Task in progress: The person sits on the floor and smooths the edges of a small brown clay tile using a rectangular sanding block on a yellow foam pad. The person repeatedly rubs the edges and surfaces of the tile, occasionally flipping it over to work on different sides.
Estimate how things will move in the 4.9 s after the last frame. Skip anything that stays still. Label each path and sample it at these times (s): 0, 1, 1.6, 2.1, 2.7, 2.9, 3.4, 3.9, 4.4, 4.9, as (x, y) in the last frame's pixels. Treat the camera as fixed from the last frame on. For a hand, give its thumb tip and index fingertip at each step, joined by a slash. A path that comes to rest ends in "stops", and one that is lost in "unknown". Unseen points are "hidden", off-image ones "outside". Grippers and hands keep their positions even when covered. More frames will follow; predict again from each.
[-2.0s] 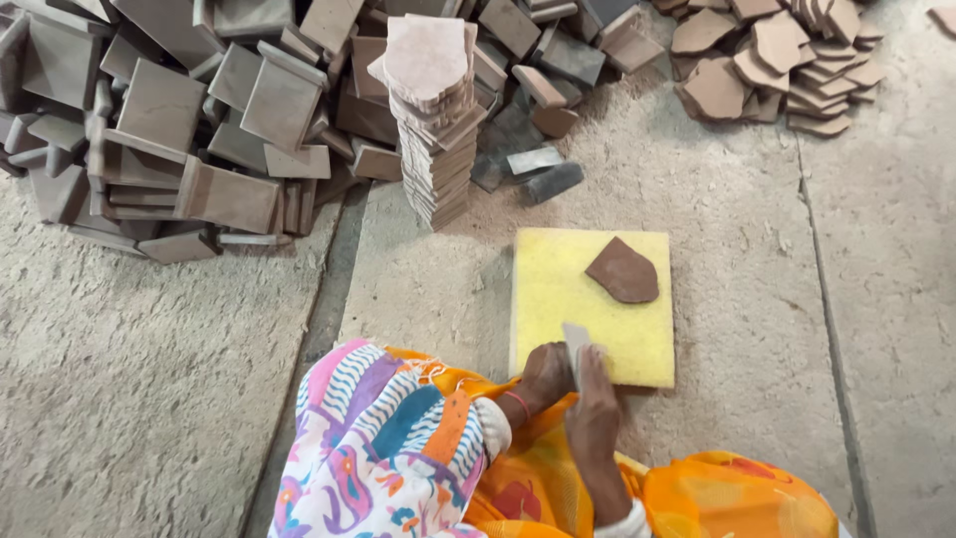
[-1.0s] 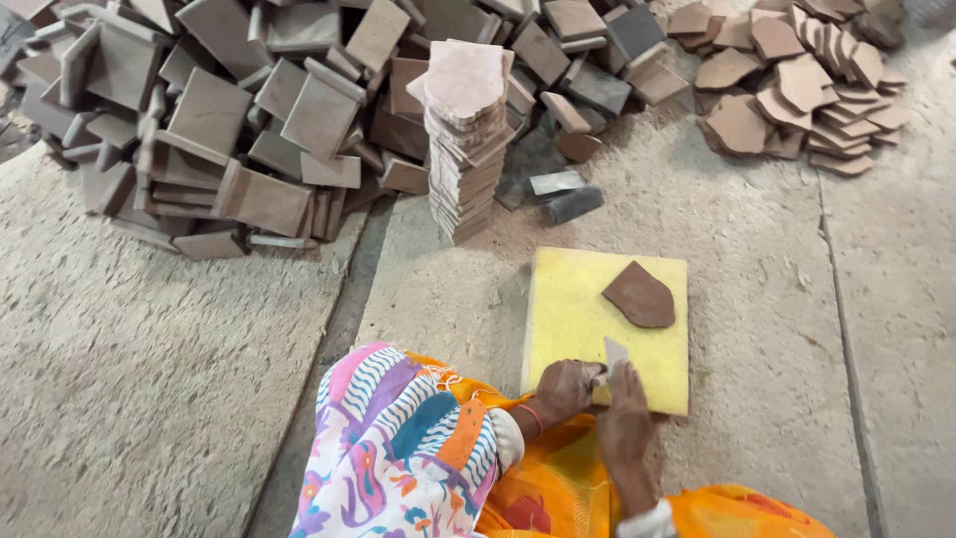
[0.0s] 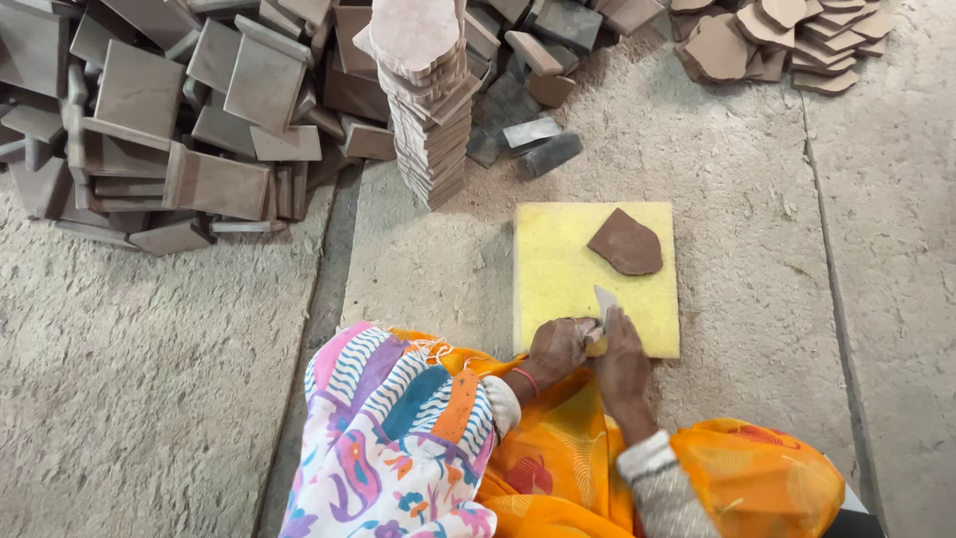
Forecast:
grey rectangular sanding block: (605, 308) (610, 312) (611, 307) (609, 309) (595, 316) (581, 328) (584, 340) (597, 352) (586, 350) (591, 339)
small brown clay tile: (592, 332) (592, 333) (594, 332) (591, 332) (581, 341) (563, 351) (564, 335) (577, 344) (560, 347) (562, 347)
left hand: (593, 341)/(597, 333) (589, 340)/(596, 332) (587, 343)/(595, 330) (584, 345)/(603, 328) (581, 353)/(586, 347) (568, 350)/(568, 347) (579, 344)/(593, 332) (587, 358)/(586, 336) (575, 359)/(573, 340) (564, 345)/(565, 341)
right hand: (615, 348)/(616, 306) (620, 352)/(618, 307) (608, 349)/(619, 308) (598, 357)/(617, 309) (601, 359)/(604, 324) (586, 377)/(593, 328) (566, 405)/(593, 337) (588, 338)/(583, 336) (582, 322)/(605, 341) (585, 314)/(606, 328)

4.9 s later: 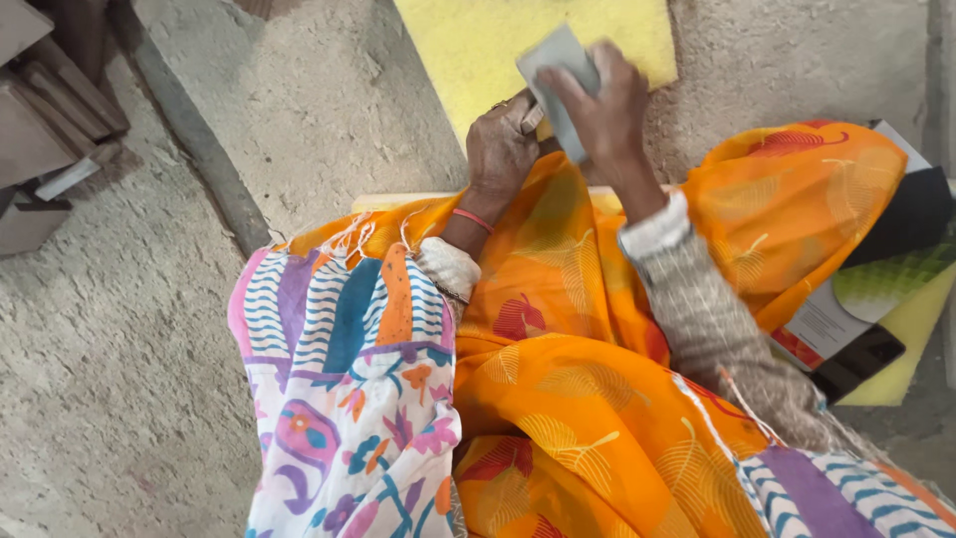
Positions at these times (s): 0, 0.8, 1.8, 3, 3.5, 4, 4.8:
grey rectangular sanding block: (563, 93) (568, 111) (600, 125) (562, 45) (542, 74) (535, 96) (534, 82)
small brown clay tile: (533, 117) (524, 111) (538, 91) (542, 106) (528, 113) (524, 124) (505, 114)
left hand: (535, 113)/(535, 107) (522, 118)/(534, 86) (529, 106)/(541, 79) (534, 123)/(551, 93) (534, 105)/(540, 99) (547, 126)/(539, 112) (511, 125)/(521, 100)
right hand: (546, 63)/(579, 68) (553, 80)/(583, 97) (595, 100)/(621, 120) (535, 33)/(582, 40) (538, 44)/(577, 63) (525, 56)/(567, 70) (530, 49)/(565, 50)

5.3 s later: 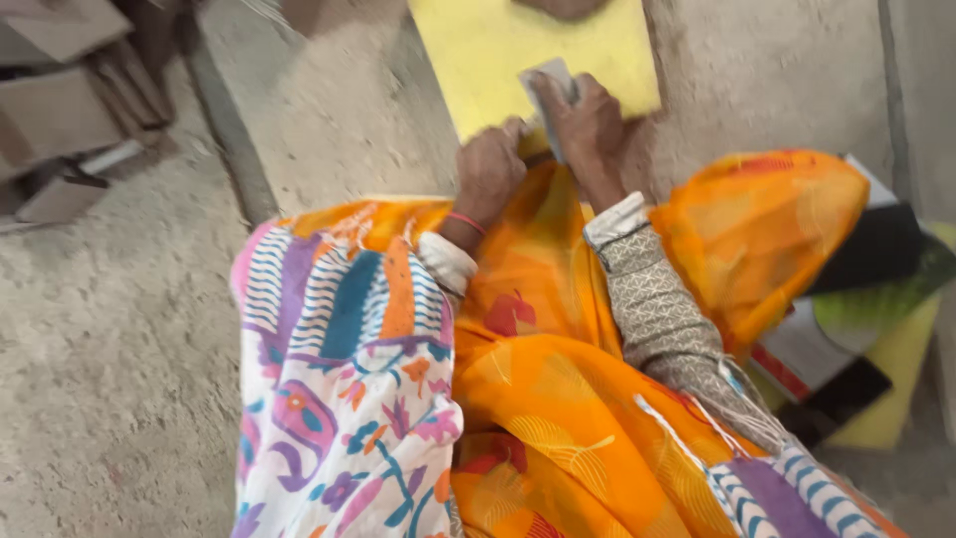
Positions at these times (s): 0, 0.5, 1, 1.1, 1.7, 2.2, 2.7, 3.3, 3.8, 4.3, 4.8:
grey rectangular sanding block: (550, 105) (551, 100) (557, 93) (552, 90) (536, 120) (536, 84) (530, 82) (543, 106) (547, 101) (584, 137) (546, 103)
left hand: (511, 137)/(516, 134) (530, 137)/(530, 135) (533, 149)/(543, 134) (527, 150)/(533, 133) (515, 159)/(519, 149) (507, 157)/(516, 141) (501, 160)/(514, 137) (497, 163)/(513, 140) (499, 155)/(512, 142) (502, 130)/(502, 135) (494, 146)/(495, 140)
right hand: (542, 72)/(577, 89) (545, 77)/(571, 92) (547, 78)/(567, 80) (544, 77)/(563, 81) (538, 77)/(553, 77) (535, 71)/(557, 68) (531, 73)/(556, 64) (541, 84)/(567, 66) (544, 86)/(567, 64) (576, 121)/(587, 133) (532, 99)/(570, 92)

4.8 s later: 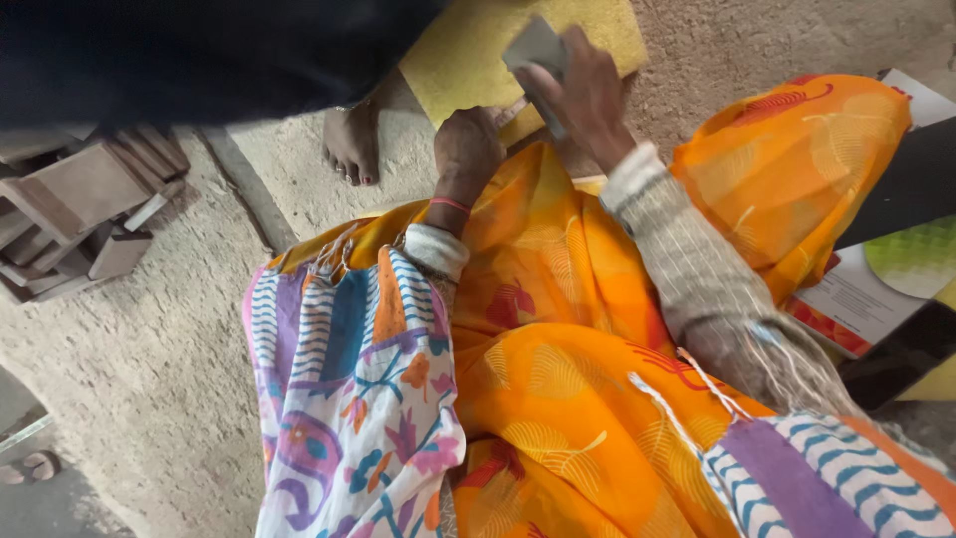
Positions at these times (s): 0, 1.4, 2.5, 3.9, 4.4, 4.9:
grey rectangular sanding block: (539, 72) (541, 116) (540, 61) (520, 75) (505, 62) (489, 67)
small brown clay tile: (511, 112) (497, 126) (534, 116) (504, 128) (501, 129) (514, 135)
left hand: (494, 127)/(495, 120) (485, 139)/(494, 127) (520, 125)/(522, 126) (490, 156)/(502, 129) (493, 156)/(506, 131) (505, 154)/(509, 133)
right hand: (523, 71)/(564, 54) (524, 102)/(555, 96) (527, 51)/(560, 38) (510, 67)/(547, 82) (493, 50)/(526, 46) (472, 39)/(508, 37)

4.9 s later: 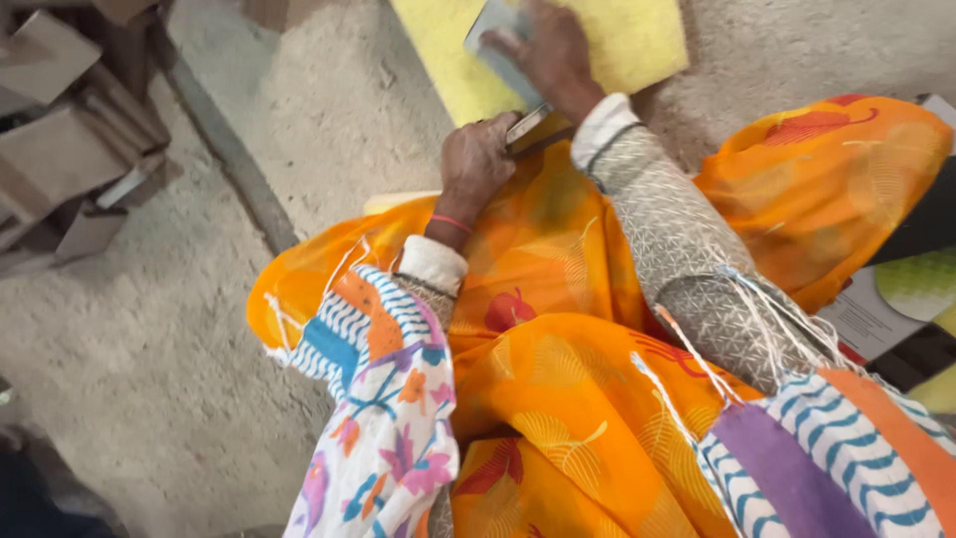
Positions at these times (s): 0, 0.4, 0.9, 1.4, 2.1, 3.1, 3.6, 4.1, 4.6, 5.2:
grey rectangular sanding block: (503, 48) (621, 86) (585, 94) (572, 83) (573, 89) (545, 63) (525, 45) outside outside (568, 50)
small brown clay tile: (526, 124) (532, 122) (530, 126) (522, 118) (521, 111) (520, 102) (534, 98) (580, 46) (575, 57) (548, 92)
left hand: (514, 144)/(521, 122) (505, 148)/(523, 120) (502, 151)/(522, 122) (498, 147)/(518, 121) (500, 132)/(514, 109) (516, 104)/(528, 73) (524, 102)/(538, 78) (577, 59)/(586, 39) (579, 66)/(581, 51) (541, 103)/(552, 75)
right hand: (488, 16)/(526, 16) (614, 75)/(622, 73) (565, 73)/(596, 69) (555, 72)/(594, 67) (556, 72)/(584, 65) (524, 35)/(561, 45) (507, 28)/(549, 14) outside outside (544, 23)/(588, 28)

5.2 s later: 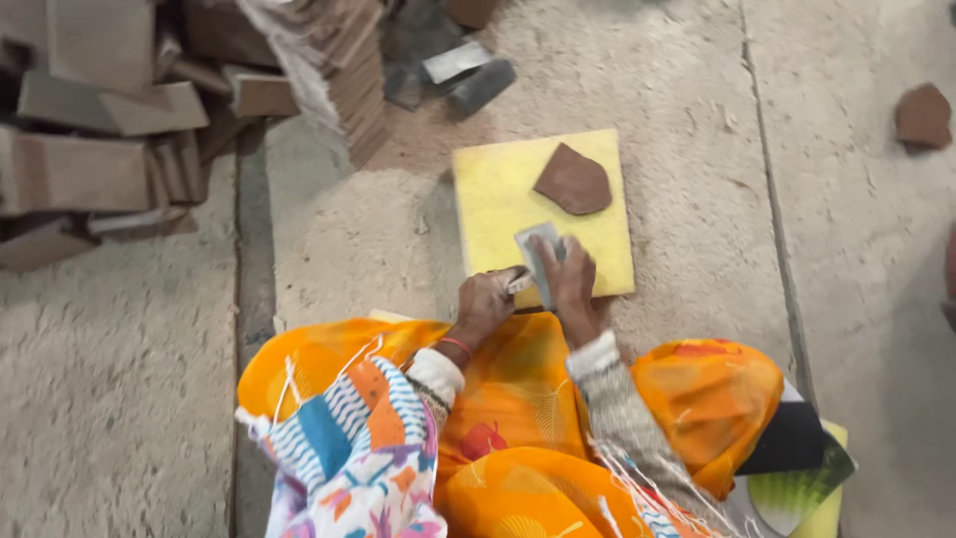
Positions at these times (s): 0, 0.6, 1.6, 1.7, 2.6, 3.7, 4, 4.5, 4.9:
grey rectangular sanding block: (541, 260) (527, 292) (535, 287) (533, 289) (509, 266) (540, 279) (568, 295) (512, 270) (521, 285)
small brown clay tile: (518, 282) (495, 289) (504, 284) (504, 285) (479, 291) (500, 276) (494, 273) (481, 287) (487, 290)
left hand: (511, 289)/(524, 272) (491, 290)/(507, 273) (501, 289)/(514, 272) (500, 290)/(513, 275) (476, 291)/(492, 274) (490, 279)/(505, 263) (493, 277)/(505, 261) (481, 285)/(492, 276) (485, 283)/(494, 276)
right hand: (530, 238)/(556, 252) (523, 264)/(538, 281) (530, 259)/(545, 276) (530, 263)/(544, 278) (503, 253)/(521, 269) (536, 264)/(558, 266) (562, 274)/(575, 282) (501, 250)/(532, 251) (504, 262)/(539, 264)

